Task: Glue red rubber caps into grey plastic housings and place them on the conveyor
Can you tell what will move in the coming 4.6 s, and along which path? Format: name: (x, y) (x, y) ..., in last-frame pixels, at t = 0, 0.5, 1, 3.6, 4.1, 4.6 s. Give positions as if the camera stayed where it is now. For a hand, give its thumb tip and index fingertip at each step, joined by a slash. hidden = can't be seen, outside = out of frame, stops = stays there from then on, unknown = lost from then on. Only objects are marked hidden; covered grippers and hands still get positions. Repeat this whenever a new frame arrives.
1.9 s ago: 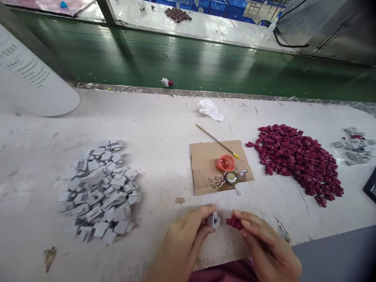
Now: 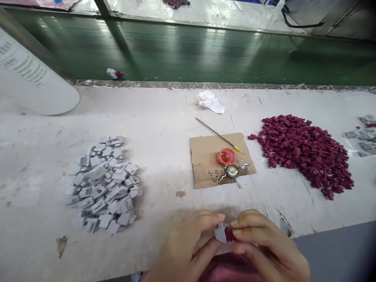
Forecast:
grey plastic housing: (221, 233) (212, 189) (202, 139) (171, 56) stops
red rubber cap: (229, 233) (221, 184) (214, 132) (178, 57) stops
red rubber cap: hidden hidden hidden (283, 218) (248, 175) (238, 171)

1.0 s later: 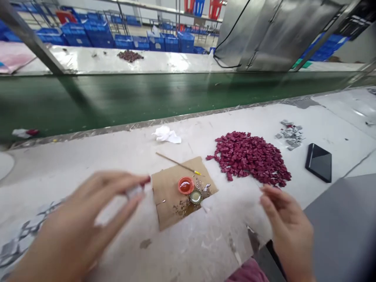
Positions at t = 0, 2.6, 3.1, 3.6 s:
grey plastic housing: (135, 191) (108, 119) stops
red rubber cap: (145, 182) (114, 118) stops
red rubber cap: hidden (218, 241) (200, 202) (193, 200)
right hand: (263, 201)/(264, 190) (229, 237)/(224, 223) (212, 205)/(204, 201) (205, 203)/(192, 203)

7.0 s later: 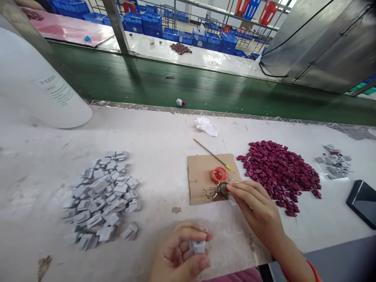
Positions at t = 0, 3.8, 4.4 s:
grey plastic housing: (198, 246) (172, 57) (172, 57)
red rubber cap: (228, 188) (183, 56) (183, 56)
grey plastic housing: (130, 231) (195, 244) (204, 236)
red rubber cap: hidden (227, 187) (214, 235)
left hand: (203, 261)/(203, 241) (200, 255)/(198, 235) (206, 242)/(205, 235)
right hand: (237, 194)/(226, 189) (236, 193)/(224, 186) (224, 245)/(216, 237)

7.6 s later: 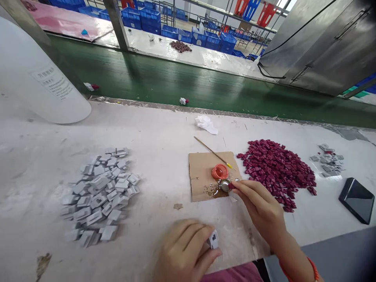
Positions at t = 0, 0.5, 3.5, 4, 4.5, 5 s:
grey plastic housing: (213, 239) (208, 233) (191, 101) stops
red rubber cap: (232, 186) (225, 221) (196, 102) stops
grey plastic housing: hidden hidden (186, 238) (207, 235) (207, 229) (207, 226)
red rubber cap: hidden hidden (231, 187) (233, 185) (231, 222) (215, 225)
left hand: (215, 248)/(214, 231) (210, 238)/(210, 230) (175, 239)/(185, 229) (212, 258)/(202, 240) (203, 236)/(209, 225) (206, 234)/(211, 221)
right hand: (237, 191)/(231, 184) (234, 227)/(232, 222) (238, 192)/(230, 185) (240, 190)/(235, 185) (236, 229)/(233, 222) (225, 236)/(217, 229)

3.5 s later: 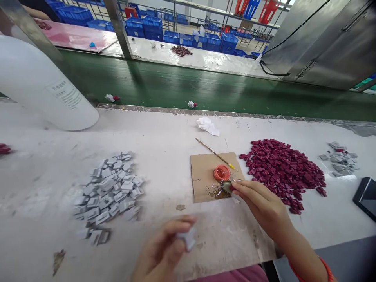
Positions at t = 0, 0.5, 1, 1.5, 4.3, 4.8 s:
grey plastic housing: (187, 237) (206, 235) (208, 230) (208, 227) (180, 101) (180, 101)
red rubber cap: (233, 188) (235, 186) (232, 223) (216, 225) (184, 102) (184, 102)
grey plastic housing: hidden hidden hidden hidden (219, 245) (207, 238)
red rubber cap: hidden hidden hidden hidden (267, 218) (242, 191)
left hand: (176, 239)/(187, 230) (212, 258)/(203, 240) (205, 237)/(211, 225) (208, 235)/(213, 222) (225, 263)/(214, 249) (211, 252)/(208, 252)
right hand: (240, 193)/(231, 186) (241, 191)/(237, 186) (238, 231)/(235, 223) (227, 237)/(219, 230) (269, 222)/(267, 210) (249, 198)/(243, 190)

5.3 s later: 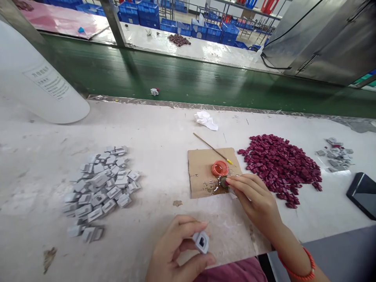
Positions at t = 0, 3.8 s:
grey plastic housing: (201, 241) (187, 95)
red rubber cap: (227, 182) (192, 95)

